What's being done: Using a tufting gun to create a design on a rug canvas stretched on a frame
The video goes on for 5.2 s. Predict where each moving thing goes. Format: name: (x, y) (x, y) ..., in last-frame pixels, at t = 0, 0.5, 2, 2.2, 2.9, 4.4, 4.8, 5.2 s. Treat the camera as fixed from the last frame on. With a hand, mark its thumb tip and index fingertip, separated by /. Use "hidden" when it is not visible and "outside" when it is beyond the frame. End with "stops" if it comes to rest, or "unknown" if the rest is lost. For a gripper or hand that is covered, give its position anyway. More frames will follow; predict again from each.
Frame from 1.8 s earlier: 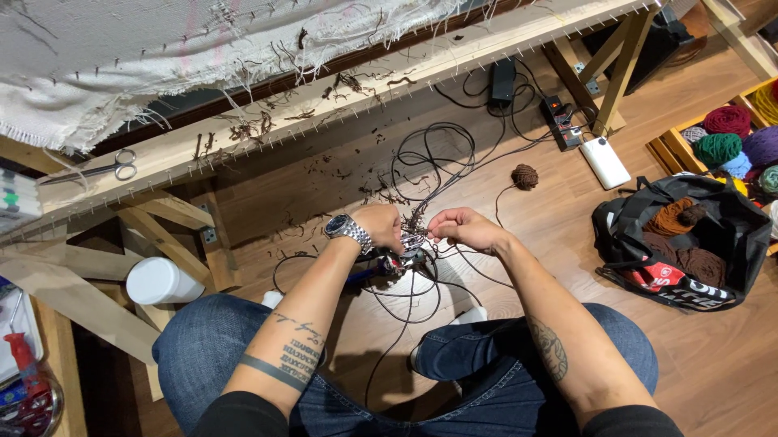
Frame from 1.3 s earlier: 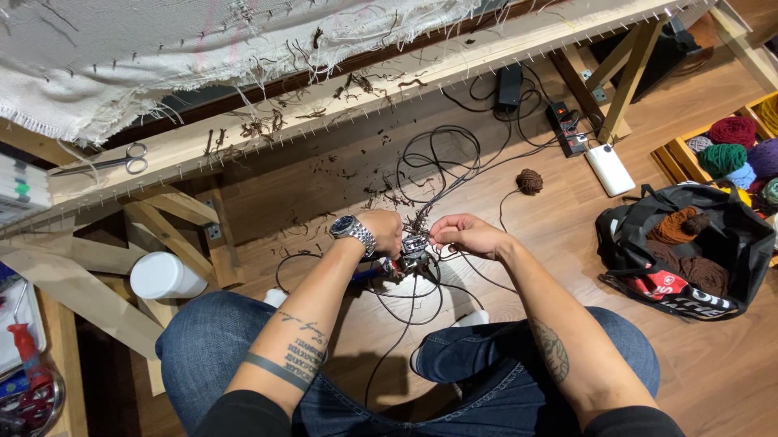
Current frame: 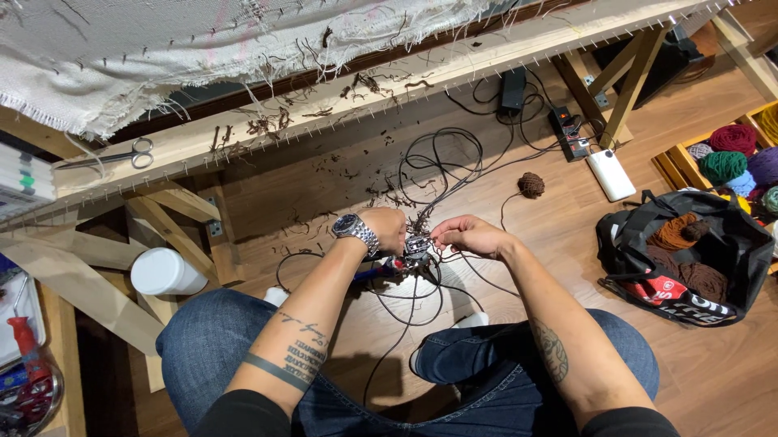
grey and blue tufting gun: (404, 261) (404, 261) (404, 261) (404, 261) (404, 261) (451, 221) (465, 194) (473, 218)
yarn threader with red and white tassel: (396, 262) (379, 261) (356, 213) (356, 209) (378, 155) (417, 73) stops
brown yarn strand: (435, 242) (432, 241) (409, 156) (397, 143) (411, 36) (487, 188) (416, 143) (383, 175)
left hand: (400, 254)/(398, 252) (376, 255)/(377, 249) (360, 193)/(361, 188) (363, 184)/(365, 174) (350, 151)/(353, 140) (385, 234)/(372, 237) (345, 214)/(328, 221) (342, 225)/(320, 233)
right hand: (438, 239)/(430, 235) (437, 249)/(428, 238) (408, 134)/(409, 129) (393, 121)/(396, 113) outside (507, 185)/(505, 172) (471, 182)/(425, 142) (404, 219)/(379, 216)

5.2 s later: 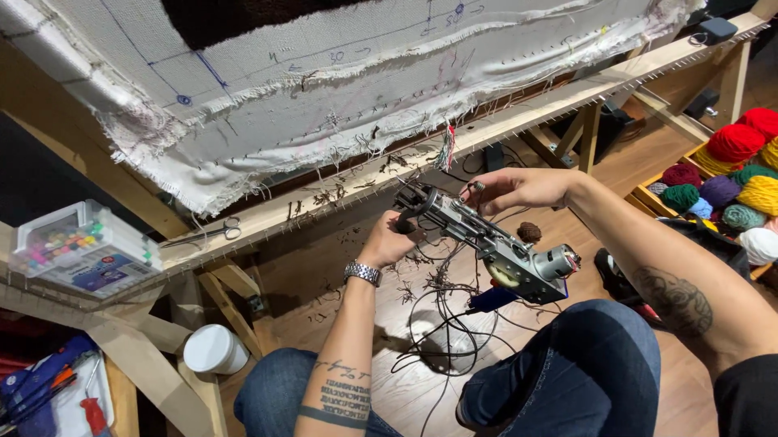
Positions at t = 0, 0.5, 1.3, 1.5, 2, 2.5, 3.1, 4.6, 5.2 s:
grey and blue tufting gun: (496, 250) (494, 244) (494, 242) (489, 238) (492, 232) (495, 225) (491, 217) (495, 211) (475, 185)
brown yarn strand: (469, 188) (485, 182) (474, 179) (475, 182) (507, 181) (516, 201) (519, 194) (507, 185) (463, 157)
left hand: (426, 239)/(412, 246) (425, 238)/(415, 244) (423, 238)/(417, 242) (422, 238)/(416, 243) (419, 234)/(414, 235) (418, 232)/(412, 226) (407, 226)/(398, 213) (405, 219)/(405, 219) (407, 214)/(401, 221)
right hand: (484, 211)/(469, 212) (513, 198)/(489, 189) (482, 188)/(477, 181) (488, 187)/(476, 180) (529, 183)/(524, 186) (530, 203)/(526, 207) (545, 196)/(533, 202) (549, 193)/(530, 185) (513, 210)/(519, 225)

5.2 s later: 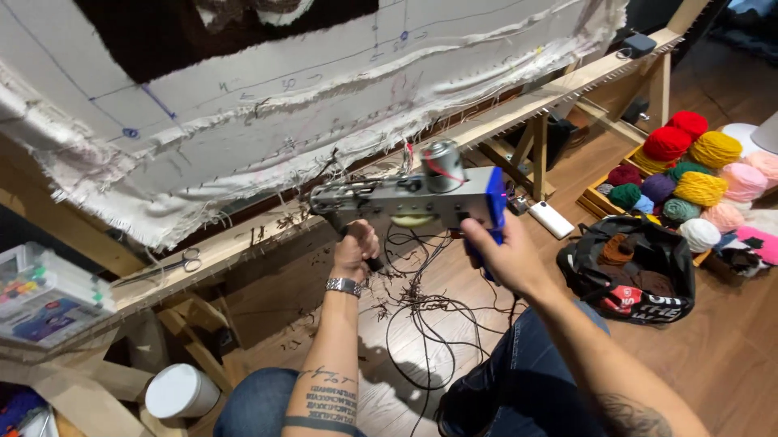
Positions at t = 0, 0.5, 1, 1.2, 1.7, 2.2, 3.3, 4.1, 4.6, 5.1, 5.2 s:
grey and blue tufting gun: (425, 200) (463, 196) (479, 114) (467, 74) (442, 64) (439, 68) (438, 69) (455, 69) (444, 66) (424, 62) (408, 63)
brown yarn strand: (408, 175) (344, 142) stops
left hand: (369, 231)/(364, 239) (382, 219)/(375, 233) (352, 155)/(350, 173) (354, 119)/(341, 136) (348, 93)/(319, 122) (347, 97)/(316, 124) (347, 95)/(315, 124) (353, 97)/(323, 122) (348, 97)/(318, 123) (341, 91)/(311, 117) (338, 90)/(315, 114)
right hand: (462, 220)/(469, 234) (489, 241)/(497, 249) (502, 185)/(497, 171) (476, 149)/(473, 141) (438, 133)/(441, 123) (441, 139)/(450, 130) (437, 136)/(439, 129) (451, 137)/(460, 132) (442, 131)/(443, 127) (424, 130)/(428, 122) (409, 135)/(418, 126)

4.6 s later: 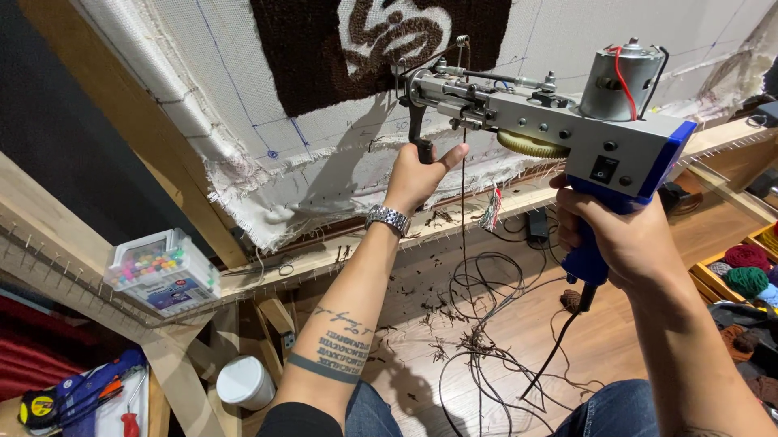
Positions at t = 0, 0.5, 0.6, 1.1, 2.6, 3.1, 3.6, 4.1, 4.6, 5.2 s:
grey and blue tufting gun: (569, 131) (548, 125) (531, 124) (506, 119) (545, 131) (580, 136) (609, 111) (580, 132) (562, 129) (554, 128)
brown yarn strand: (463, 188) (463, 188) (463, 188) (463, 188) (455, 164) (499, 173) (490, 165) (459, 189) (458, 188) (451, 189)
left hand: (466, 147)/(433, 165) (459, 140)/(427, 159) (455, 138)/(429, 156) (450, 131)/(421, 146) (454, 146)/(466, 135) (478, 162)/(488, 139) (488, 139)/(489, 136) (471, 159)/(477, 160) (474, 169)/(468, 169) (475, 169)/(472, 166)
right hand: (562, 191)/(561, 186) (543, 186)/(546, 179) (527, 189)/(536, 182) (482, 189)/(486, 194) (535, 201)/(529, 181) (573, 214)/(564, 200) (594, 201)/(580, 175) (573, 212)/(563, 192) (558, 201)/(549, 183) (549, 200)/(543, 185)

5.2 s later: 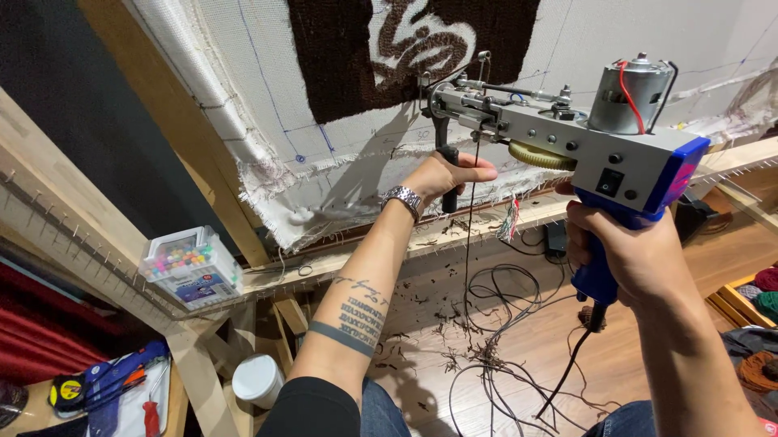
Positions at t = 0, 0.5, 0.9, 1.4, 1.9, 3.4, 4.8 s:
grey and blue tufting gun: (574, 137) (527, 142) (514, 140) (513, 134) (520, 122) (572, 131) (519, 147)
brown yarn strand: (473, 192) (461, 185) (454, 179) (458, 175) (459, 154) (476, 184) (449, 180)
left hand: (496, 176)/(493, 173) (473, 156)/(468, 149) (459, 151)/(450, 141) (459, 142)/(449, 135) (464, 127)/(447, 122) (489, 168)/(489, 165) (459, 149)/(459, 144)
right hand: (568, 204)/(562, 191) (521, 212)/(528, 210) (494, 212)/(499, 224) (492, 199)/(491, 198) (499, 183)/(498, 184) (567, 199)/(555, 185) (509, 214)/(507, 204)

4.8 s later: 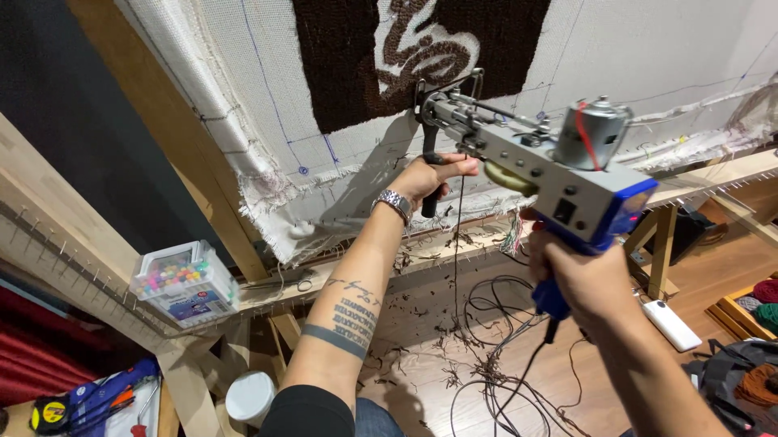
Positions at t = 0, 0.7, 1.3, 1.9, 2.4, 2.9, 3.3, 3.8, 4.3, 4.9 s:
grey and blue tufting gun: (540, 165) (601, 161) (574, 157) (515, 163) (482, 175) (524, 164) (522, 159) (522, 152) (528, 150) (607, 163)
brown yarn strand: (461, 197) (478, 207) (479, 201) (453, 193) (455, 220) (466, 192) (475, 191) (452, 176) (461, 175) (496, 196)
left hand: (473, 165)/(471, 160) (494, 182)/(495, 186) (489, 173)/(489, 171) (458, 162)/(450, 156) (438, 167)/(434, 160) (443, 161)/(433, 164) (444, 155)/(434, 159) (451, 148)/(442, 150) (453, 146)/(444, 148) (508, 171)/(518, 168)
right hand: (534, 239)/(531, 228) (594, 240)/(581, 227) (571, 228)/(563, 213) (505, 237)/(501, 229) (495, 252)/(498, 242) (505, 238)/(500, 226) (505, 225)/(502, 216) (506, 221)/(504, 211) (511, 221)/(508, 211) (600, 238)/(590, 211)

